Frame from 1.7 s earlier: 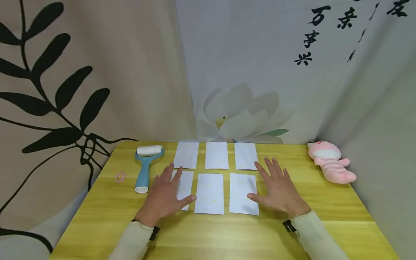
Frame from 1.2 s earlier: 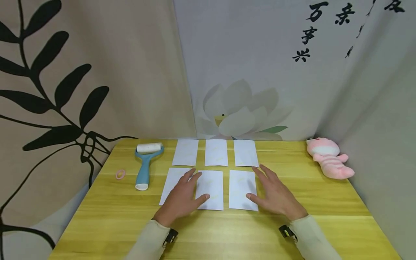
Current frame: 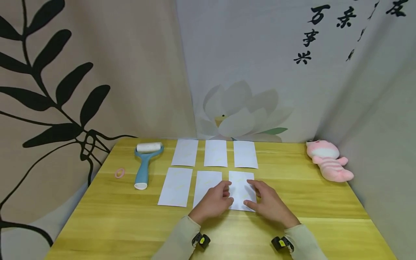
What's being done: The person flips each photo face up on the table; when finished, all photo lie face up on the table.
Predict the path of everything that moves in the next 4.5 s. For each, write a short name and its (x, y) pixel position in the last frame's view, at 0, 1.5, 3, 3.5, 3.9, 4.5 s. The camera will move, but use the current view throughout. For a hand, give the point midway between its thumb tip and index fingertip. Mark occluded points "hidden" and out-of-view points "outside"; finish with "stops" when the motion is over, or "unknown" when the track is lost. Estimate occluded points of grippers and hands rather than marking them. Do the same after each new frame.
family photo with white back: (242, 191) (244, 189) (242, 179) stops
left hand: (228, 190) (231, 190) (243, 186) (235, 184) (225, 181) (227, 182)
right hand: (242, 191) (241, 199) (239, 179) (244, 178) (244, 179) (251, 178)

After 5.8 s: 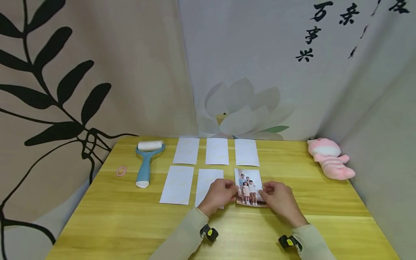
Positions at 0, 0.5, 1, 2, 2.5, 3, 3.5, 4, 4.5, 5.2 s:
dog photo with white back: (209, 188) (209, 188) (209, 188) (209, 188) (213, 189) (212, 189) (212, 189) (213, 188) (213, 184) (216, 181)
left hand: (234, 186) (233, 186) (219, 182) (201, 180) (203, 180) (201, 180) (197, 181) (201, 187) (203, 182) (215, 178)
right hand: (257, 188) (259, 187) (242, 181) (215, 184) (213, 189) (211, 195) (212, 195) (212, 195) (211, 188) (215, 173)

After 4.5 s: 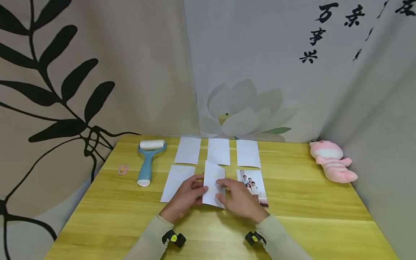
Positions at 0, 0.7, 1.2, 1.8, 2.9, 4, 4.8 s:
dog photo with white back: (214, 184) (217, 182) (221, 181) (221, 180) (217, 182) (218, 184) (219, 186)
left hand: (204, 182) (216, 179) (224, 184) (212, 177) (204, 182) stops
right hand: (212, 188) (217, 174) (221, 176) (224, 174) (223, 175) (226, 177) (227, 181)

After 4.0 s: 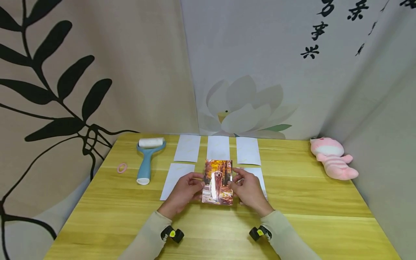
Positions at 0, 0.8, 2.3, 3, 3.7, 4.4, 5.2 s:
left hand: (201, 181) (202, 181) (174, 173) (166, 171) (166, 171) (166, 172) (165, 176)
right hand: (226, 176) (227, 179) (199, 178) (184, 180) (179, 190) stops

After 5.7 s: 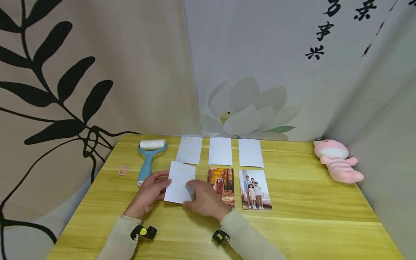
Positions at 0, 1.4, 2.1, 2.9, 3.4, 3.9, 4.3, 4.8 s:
family photo with white back: (180, 183) (195, 183) (202, 182) (205, 181) (205, 183) (204, 184) (201, 182) (194, 181)
left hand: (167, 176) (196, 170) (205, 178) (201, 177) (188, 174) (190, 179) (185, 178) (178, 178)
right hand: (182, 194) (195, 172) (201, 179) (206, 177) (211, 181) (211, 181) (211, 175) (205, 176)

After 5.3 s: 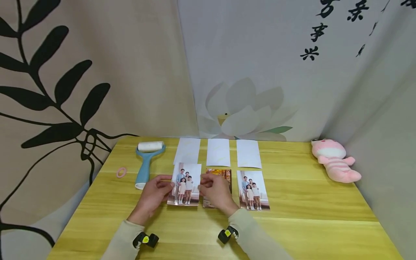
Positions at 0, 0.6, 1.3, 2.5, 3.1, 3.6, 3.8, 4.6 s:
left hand: (169, 181) (163, 182) (162, 182) (203, 166) (226, 156) (237, 156) stops
right hand: (195, 182) (188, 185) (188, 185) (226, 167) (243, 157) (249, 159) stops

